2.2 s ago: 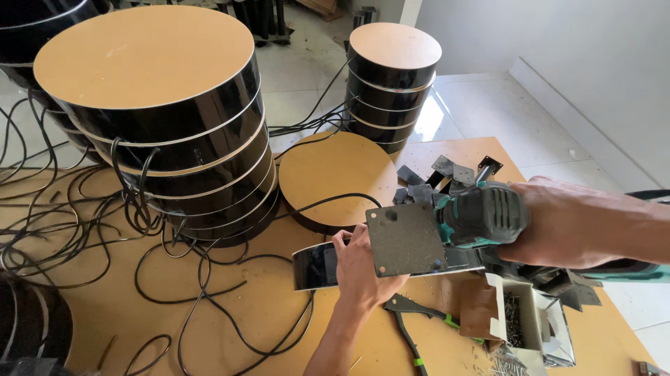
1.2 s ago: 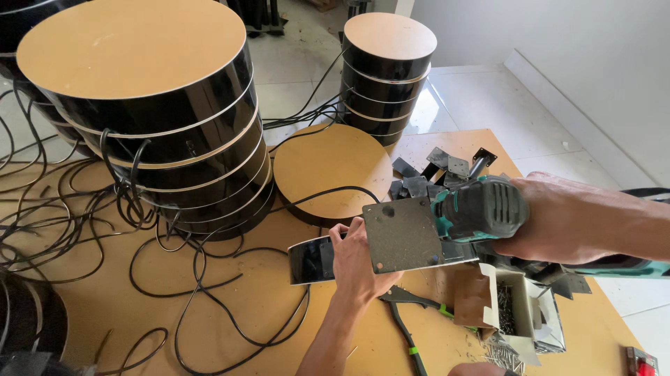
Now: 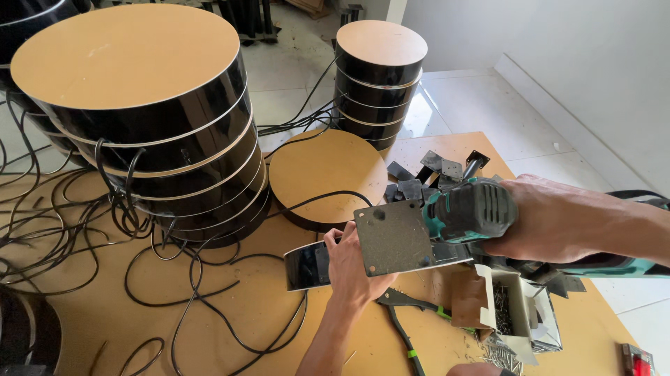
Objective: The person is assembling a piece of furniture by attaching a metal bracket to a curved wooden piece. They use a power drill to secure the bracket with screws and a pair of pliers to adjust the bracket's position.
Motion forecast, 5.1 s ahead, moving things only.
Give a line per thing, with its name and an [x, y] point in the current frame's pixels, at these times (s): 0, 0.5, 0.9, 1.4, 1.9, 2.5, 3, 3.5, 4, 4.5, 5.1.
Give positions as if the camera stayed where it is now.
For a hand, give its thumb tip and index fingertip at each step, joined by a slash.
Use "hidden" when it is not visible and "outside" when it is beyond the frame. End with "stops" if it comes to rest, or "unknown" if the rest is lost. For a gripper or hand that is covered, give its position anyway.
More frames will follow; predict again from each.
teal cordless drill: [471, 211] [468, 210] [464, 208] [466, 208] [464, 208] [461, 207] [461, 207] [461, 210] [499, 203] [598, 215] [483, 230]
round black-rimmed wooden housing: [378, 258] [378, 257] [377, 258] [378, 258] [378, 258] [376, 258] [377, 258] [377, 260] [380, 256] [388, 248] [386, 251]
metal bracket with square plate: [394, 238] [393, 237] [388, 238] [387, 238] [384, 238] [383, 238] [382, 238] [384, 238] [374, 241] [352, 242] [340, 254]
left hand: [397, 261]/[389, 245] [394, 262]/[387, 248] [393, 258]/[386, 250] [391, 259]/[384, 256] [390, 259]/[383, 254] [388, 259]/[380, 255] [388, 258]/[383, 250] [388, 257]/[385, 254] [382, 257]/[377, 248] [374, 250]/[365, 242] [378, 251]/[358, 266]
right hand: [486, 251]/[494, 237] [483, 249]/[489, 236] [479, 249]/[487, 233] [481, 249]/[489, 235] [481, 248]/[496, 242] [474, 248]/[482, 235] [477, 247]/[488, 236] [481, 248]/[491, 235] [508, 253]/[489, 223] [491, 266]/[499, 250] [438, 258]/[447, 248]

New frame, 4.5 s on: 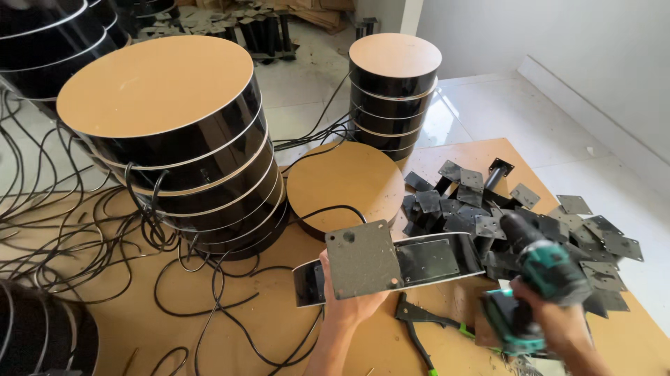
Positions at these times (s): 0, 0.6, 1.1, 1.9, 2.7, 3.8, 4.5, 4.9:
teal cordless drill: [542, 277] [485, 255] [454, 296] stops
metal bracket with square plate: [363, 259] [351, 271] [349, 266] [358, 265] [365, 260] [369, 256] stops
left hand: [385, 268]/[377, 260] [390, 268]/[369, 284] [392, 264]/[383, 256] [383, 269]/[377, 283] [382, 265]/[377, 268] [383, 264]/[376, 264] stops
right hand: [512, 285]/[521, 267] [457, 273]/[467, 263] [496, 327]/[489, 311] [532, 329]/[519, 318] [425, 258]/[428, 233] [403, 249]/[399, 247] [403, 249]/[401, 249] [403, 255]/[398, 248]

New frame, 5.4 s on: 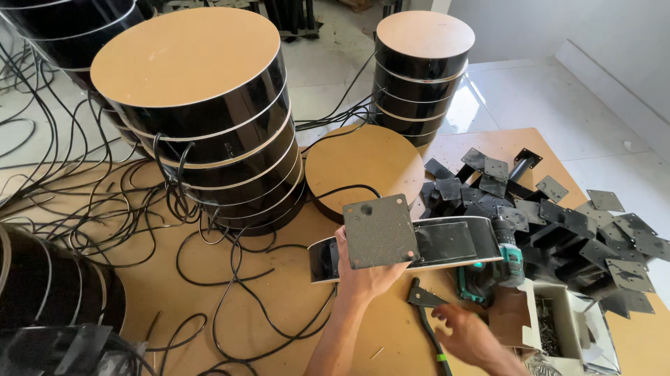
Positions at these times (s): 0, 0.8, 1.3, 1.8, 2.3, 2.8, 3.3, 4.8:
black and green rivet pliers: [429, 311] [463, 337] [519, 282] [513, 276] [514, 273] [519, 262] [510, 273] [510, 264]
round black-rimmed wooden housing: [417, 245] [421, 247] [412, 261] stops
metal bracket with square plate: [380, 232] [385, 229] [400, 230] [404, 230] [409, 232] [415, 233] [416, 242] [412, 239]
left hand: [408, 249]/[397, 239] [413, 247]/[401, 242] [421, 251]/[403, 244] [423, 249]/[404, 248] [426, 250]/[409, 248] [430, 253]/[413, 253] [422, 261]/[415, 245] [417, 256]/[412, 251]
right hand: [438, 330]/[432, 317] [475, 362]/[462, 329] [514, 284]/[543, 307] [507, 269]/[515, 289] [498, 274]/[517, 291] [499, 267]/[527, 269] [487, 285]/[497, 288] [496, 277]/[519, 283]

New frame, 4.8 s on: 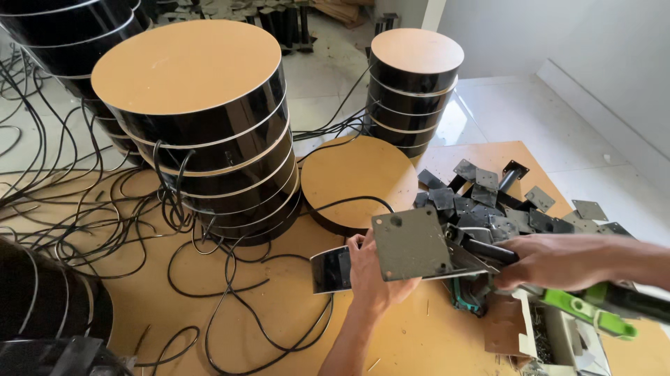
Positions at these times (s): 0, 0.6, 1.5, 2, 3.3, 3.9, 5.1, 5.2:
teal cordless drill: [469, 294] [469, 294] [469, 294] [469, 294] [469, 294] [469, 294] [500, 274] [499, 273]
black and green rivet pliers: [508, 265] [508, 268] [548, 317] [440, 329] [434, 317] stops
round black-rimmed wooden housing: [408, 263] [409, 261] [410, 254] [418, 250] [413, 251] [422, 247] [431, 242] [430, 242]
metal bracket with square plate: [411, 243] [415, 242] [371, 234] [361, 231] [306, 229] [309, 225] [314, 207] [313, 208]
left hand: [417, 260]/[412, 255] [418, 257]/[414, 253] [401, 251]/[394, 240] [405, 244]/[392, 239] [370, 252]/[343, 242] [449, 268]/[441, 206] [431, 253]/[439, 228] [429, 254]/[439, 229]
right hand: [494, 279]/[516, 285] [480, 278]/[512, 280] [561, 353]/[564, 355] [441, 340]/[446, 346] [433, 272]/[440, 239] [439, 265]/[439, 231] [474, 289]/[489, 283] [475, 273]/[491, 269]

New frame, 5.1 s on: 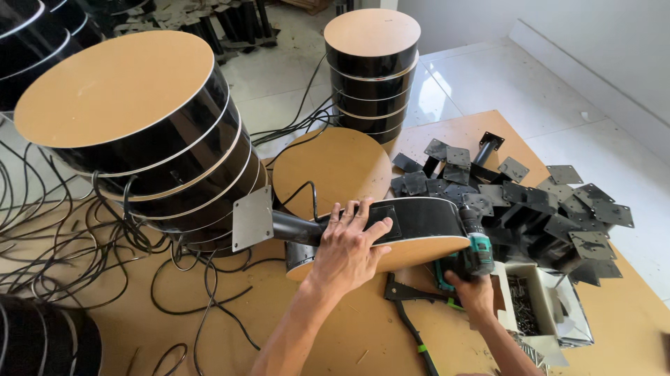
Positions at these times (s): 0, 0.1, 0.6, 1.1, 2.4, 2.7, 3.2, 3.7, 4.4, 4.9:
teal cordless drill: [473, 254] [473, 252] [524, 277] [475, 185] [436, 177] [440, 180] [428, 183] [419, 186] [411, 183] [413, 183]
round black-rimmed wooden housing: [383, 238] [382, 238] [381, 241] [376, 244] [375, 248] stops
metal bracket with square plate: [259, 219] [258, 220] [256, 225] [260, 225] [270, 225] [273, 226] [267, 231] [262, 236] [256, 239] [258, 239]
left hand: [385, 249]/[389, 223] [383, 251]/[389, 224] [382, 253]/[387, 228] [384, 255]/[388, 229] [389, 258]/[393, 234] [391, 259]/[397, 233] [388, 261]/[393, 232] [385, 263]/[389, 235] stops
right hand: [448, 273]/[463, 264] [448, 256]/[465, 249] [491, 274]/[506, 266] [480, 223]/[466, 190] [456, 219]/[498, 203] [459, 224]/[490, 208] [460, 219]/[468, 199] [456, 221]/[466, 209] [445, 216]/[456, 204] [451, 217]/[461, 206]

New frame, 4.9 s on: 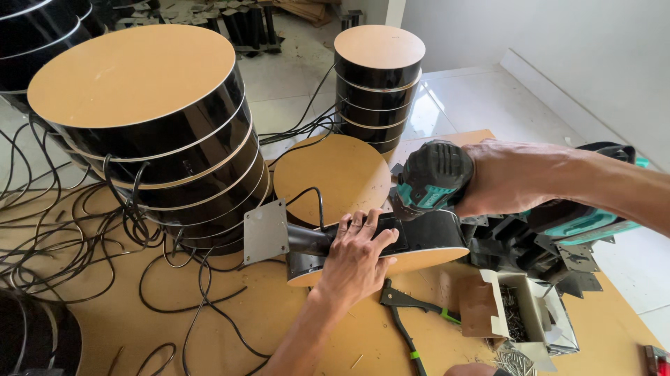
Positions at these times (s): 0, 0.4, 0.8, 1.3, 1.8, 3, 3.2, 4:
teal cordless drill: [434, 180] [431, 179] [425, 197] [570, 213] [478, 263] [444, 268] stops
metal bracket with square plate: [270, 232] [270, 232] [273, 237] [270, 228] [265, 232] [257, 236] [258, 233] [252, 233]
left hand: [390, 262]/[394, 234] [390, 261]/[394, 236] [390, 265]/[396, 243] [391, 265]/[387, 227] [389, 263]/[374, 219] [385, 265]/[364, 220] [385, 264]/[364, 217] [382, 261]/[376, 221]
right hand: [467, 213]/[476, 204] [463, 213]/[473, 200] [456, 227]/[459, 212] [539, 235]/[543, 211] [456, 271]/[465, 272] [405, 242]/[375, 216] [424, 198]/[418, 157] [515, 320]/[504, 289]

